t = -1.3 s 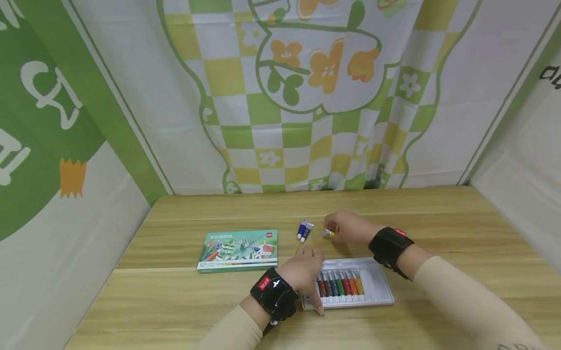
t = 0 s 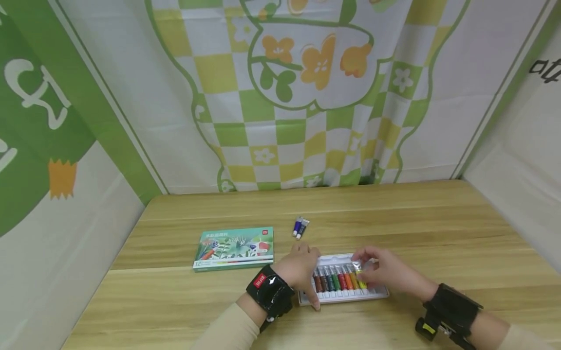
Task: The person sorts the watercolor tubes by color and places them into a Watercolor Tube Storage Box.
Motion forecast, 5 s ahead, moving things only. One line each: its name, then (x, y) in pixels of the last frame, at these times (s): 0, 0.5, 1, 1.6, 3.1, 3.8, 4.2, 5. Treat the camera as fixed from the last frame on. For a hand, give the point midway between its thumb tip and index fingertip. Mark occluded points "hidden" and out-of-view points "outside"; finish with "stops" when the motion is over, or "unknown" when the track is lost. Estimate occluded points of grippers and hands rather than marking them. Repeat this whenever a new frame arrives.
dark navy paint tube: (303, 228) (303, 228) (303, 228) (303, 228) (302, 231) (307, 235) (310, 230) (366, 274)
right hand: (346, 268) (346, 270) (350, 277) (351, 276) (296, 222) (293, 227) (294, 222) (350, 259)

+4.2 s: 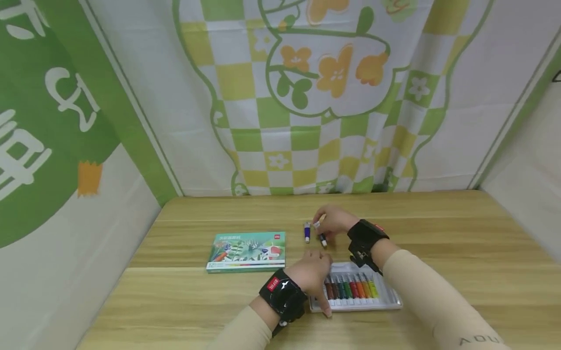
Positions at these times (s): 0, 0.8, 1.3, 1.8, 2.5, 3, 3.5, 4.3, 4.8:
dark navy paint tube: (322, 236) (380, 282) (380, 286) stops
right hand: (306, 227) (363, 267) (363, 275) (367, 278) (370, 287) (370, 287) (363, 268) (304, 230) (296, 229)

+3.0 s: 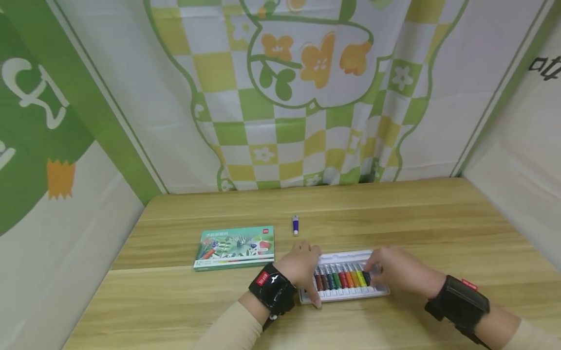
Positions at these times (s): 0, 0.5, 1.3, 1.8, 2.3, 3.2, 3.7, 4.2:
violet-blue paint tube: (295, 225) (295, 225) (295, 226) (296, 229) (301, 231) (324, 223) (360, 252) (374, 272)
right hand: (358, 277) (351, 260) (292, 225) (284, 223) (286, 224) (306, 215) (343, 240) (356, 257)

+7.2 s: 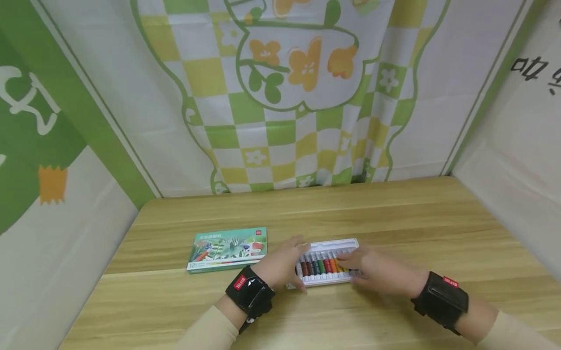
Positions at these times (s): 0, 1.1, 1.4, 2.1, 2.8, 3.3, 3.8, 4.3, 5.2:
left hand: (300, 263) (314, 273) (312, 275) (297, 275) (306, 272) (307, 270) (311, 266) (301, 271) (306, 280)
right hand: (335, 269) (324, 269) (335, 263) (344, 270) (320, 272) (323, 265) (331, 266) (337, 266) (344, 273)

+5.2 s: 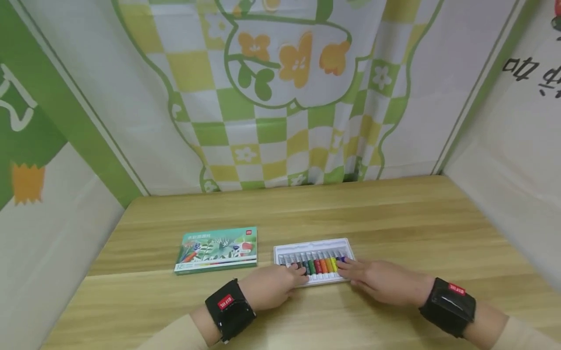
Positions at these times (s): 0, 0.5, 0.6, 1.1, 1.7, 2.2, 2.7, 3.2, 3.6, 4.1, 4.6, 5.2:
yellow paint tube: (334, 263) (334, 263) (334, 263) (339, 270) (340, 288) (339, 294) (333, 285) (327, 279) stops
dark navy paint tube: (339, 262) (339, 262) (339, 262) (345, 272) (345, 292) (344, 299) (335, 291) (329, 284) stops
violet-blue paint tube: (345, 261) (345, 261) (345, 261) (350, 273) (350, 298) (348, 306) (337, 298) (330, 291) stops
white plastic tray of paint tubes: (315, 263) (317, 263) (317, 264) (323, 265) (328, 275) (330, 277) (333, 268) (330, 261) stops
left hand: (296, 281) (294, 281) (293, 280) (293, 273) (275, 259) (279, 255) (290, 237) (298, 252) (300, 252) (297, 253) (284, 233) (228, 249)
right hand: (334, 274) (317, 240) (313, 240) (323, 246) (328, 257) (331, 261) (334, 253) (333, 248) stops

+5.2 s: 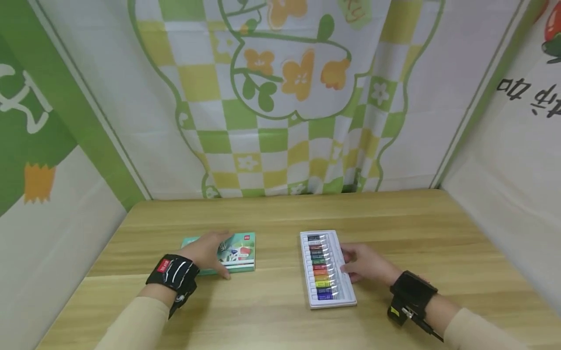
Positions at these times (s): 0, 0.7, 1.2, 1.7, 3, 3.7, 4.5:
yellow paint tube: (323, 284) (323, 284) (328, 289) (328, 293) (324, 302) stops
dark navy paint tube: (324, 291) (324, 291) (331, 296) (331, 300) (327, 309) (323, 310) (325, 305)
violet-blue paint tube: (325, 297) (325, 297) (332, 302) (333, 306) (330, 316) (327, 315) (330, 311)
white plastic tray of paint tubes: (327, 267) (328, 268) (329, 273) (325, 277) (321, 284) (313, 286) (311, 283)
green illustrated watercolor box sleeve: (216, 254) (242, 236) (255, 232) (261, 232) stops
left hand: (227, 253) (246, 239) (256, 233) (262, 234) (261, 234) (268, 230) (260, 230)
right hand: (330, 255) (331, 254) (330, 255) (326, 259) (329, 281) (322, 279) (330, 276)

